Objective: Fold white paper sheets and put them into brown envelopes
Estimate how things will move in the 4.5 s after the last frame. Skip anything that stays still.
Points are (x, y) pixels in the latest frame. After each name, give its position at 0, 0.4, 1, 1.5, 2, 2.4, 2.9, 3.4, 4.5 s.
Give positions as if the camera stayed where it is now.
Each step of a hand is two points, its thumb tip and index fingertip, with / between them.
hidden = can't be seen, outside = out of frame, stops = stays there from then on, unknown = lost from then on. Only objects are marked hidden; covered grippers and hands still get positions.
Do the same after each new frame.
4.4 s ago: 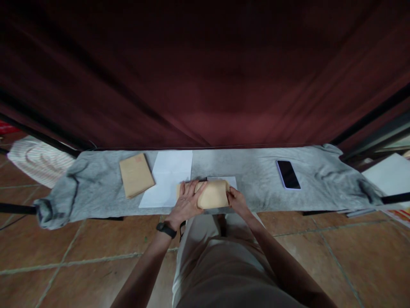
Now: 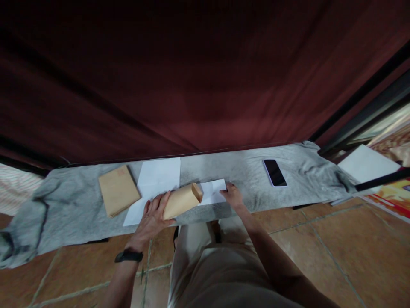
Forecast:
brown envelope: (176, 204) (178, 203) (178, 203) (187, 202) (197, 198) (199, 198) (201, 200) (200, 200) (208, 174)
folded white paper: (212, 192) (223, 186) (217, 196) (215, 196) (220, 190) (222, 189) (221, 190) (219, 190) hidden
left hand: (171, 218)/(169, 193) (172, 218)/(170, 193) (175, 215)/(173, 191) (181, 212)/(181, 189) (191, 209)/(193, 185) (192, 209)/(195, 186) (199, 214)/(200, 187) (199, 212)/(200, 187) (205, 198)/(202, 196)
right hand: (222, 191)/(224, 191) (233, 187)/(232, 190) (230, 194)/(226, 195) (221, 195)/(224, 201) (216, 195)/(216, 201) (216, 193)/(215, 198) (213, 197)/(213, 200) (216, 198)/(215, 197) (217, 190)/(216, 187)

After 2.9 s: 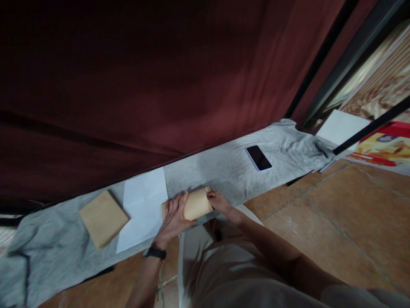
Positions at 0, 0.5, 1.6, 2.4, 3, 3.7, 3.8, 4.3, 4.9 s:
brown envelope: (191, 205) (190, 205) (192, 178) (186, 185) (189, 186) (187, 184) (187, 184) (188, 185) (188, 187)
left hand: (192, 219)/(187, 193) (192, 217)/(186, 193) (192, 204)/(191, 201) (189, 206)/(187, 198) (189, 206)/(187, 198) (199, 205)/(198, 194) (202, 199)/(200, 188) (194, 196)/(186, 187) (201, 216)/(200, 203)
right hand: (203, 199)/(203, 202) (206, 199)/(205, 199) (204, 191)/(204, 188) (206, 196)/(208, 196) (206, 208)/(198, 204) stops

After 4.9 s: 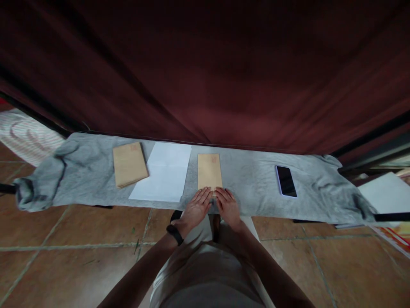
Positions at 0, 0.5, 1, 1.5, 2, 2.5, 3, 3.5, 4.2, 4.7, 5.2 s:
left hand: (210, 205)/(214, 194) (203, 212)/(205, 198) (203, 205)/(210, 196) (204, 195)/(209, 189) (215, 208)/(217, 197) (211, 211)/(215, 196) (209, 211)/(211, 196) (204, 212)/(209, 196) (210, 210)/(210, 195) (214, 210)/(213, 196) (210, 209)/(208, 195)
right hand: (218, 199)/(213, 192) (223, 207)/(218, 196) (221, 199)/(218, 194) (222, 193)/(219, 192) (220, 195)/(216, 191) (215, 209)/(215, 196) (219, 209)/(219, 196) (208, 207)/(208, 194) (214, 209)/(214, 194) stops

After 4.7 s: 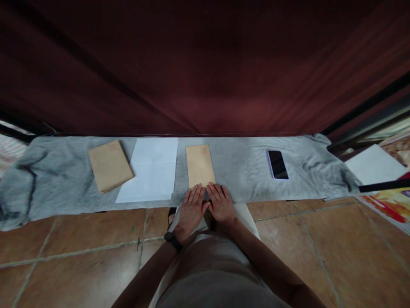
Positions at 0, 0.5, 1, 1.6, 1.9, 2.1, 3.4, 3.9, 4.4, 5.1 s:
brown envelope: (200, 165) (200, 165) (199, 166) (205, 159) (208, 163) (209, 163) (206, 167) stops
left hand: (207, 203)/(205, 189) (203, 203)/(200, 189) (195, 189)/(193, 179) (212, 185)/(207, 174) (207, 188)/(204, 183) (205, 190)/(203, 182) (214, 205)/(211, 189) (209, 206)/(204, 191) (210, 207)/(206, 191) (211, 208)/(212, 191)
right hand: (208, 203)/(206, 188) (208, 203)/(209, 188) (210, 200)/(209, 187) (212, 184)/(208, 180) (211, 186)/(211, 188) (212, 186)/(212, 189) (213, 203)/(207, 190) (217, 202)/(215, 189) stops

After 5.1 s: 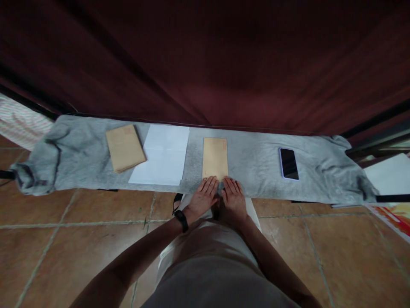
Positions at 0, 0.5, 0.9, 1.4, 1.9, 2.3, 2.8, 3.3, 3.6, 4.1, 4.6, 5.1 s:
brown envelope: (215, 158) (215, 158) (215, 158) (214, 158) (233, 156) (266, 157) (266, 158) stops
left hand: (217, 198)/(219, 182) (214, 198)/(214, 182) (207, 180)/(203, 170) (207, 176)/(203, 171) (230, 176)/(224, 171) (263, 174)/(259, 170) (261, 175)/(259, 170) unknown
right hand: (223, 192)/(222, 180) (228, 189)/(226, 180) (228, 181)/(226, 177) (225, 175)/(227, 176) (250, 174)/(252, 175) (282, 179)/(283, 178) (273, 183)/(272, 179) (266, 189)/(263, 183) (249, 191)/(245, 184) (217, 185)/(212, 179) (177, 183)/(175, 172) (188, 176)/(181, 175)

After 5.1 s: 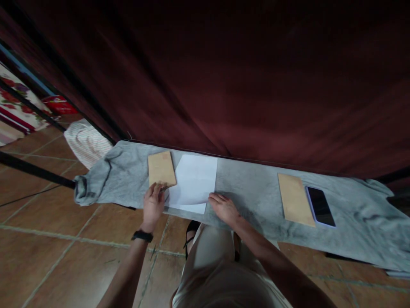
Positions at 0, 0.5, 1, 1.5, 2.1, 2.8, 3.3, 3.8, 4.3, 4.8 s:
white paper sheet: (193, 180) (237, 199) (238, 196) (236, 192) (237, 194) (244, 192) (243, 197) (243, 194) stops
left hand: (163, 193)/(164, 186) (218, 215)/(221, 205) (226, 206)/(232, 206) (238, 209)/(242, 201) (229, 212)/(227, 198) (226, 208)/(224, 204) (225, 208)/(223, 208) (226, 199)/(224, 198) (224, 196)/(222, 193) (223, 195)/(221, 189)
right hand: (214, 205)/(208, 202) (269, 230)/(262, 223) (263, 228)/(253, 219) (259, 232)/(249, 218) (259, 231)/(249, 219) (271, 216)/(265, 212) (268, 218)/(263, 216) (265, 211)/(260, 211) (264, 208)/(260, 206) (264, 208)/(263, 201)

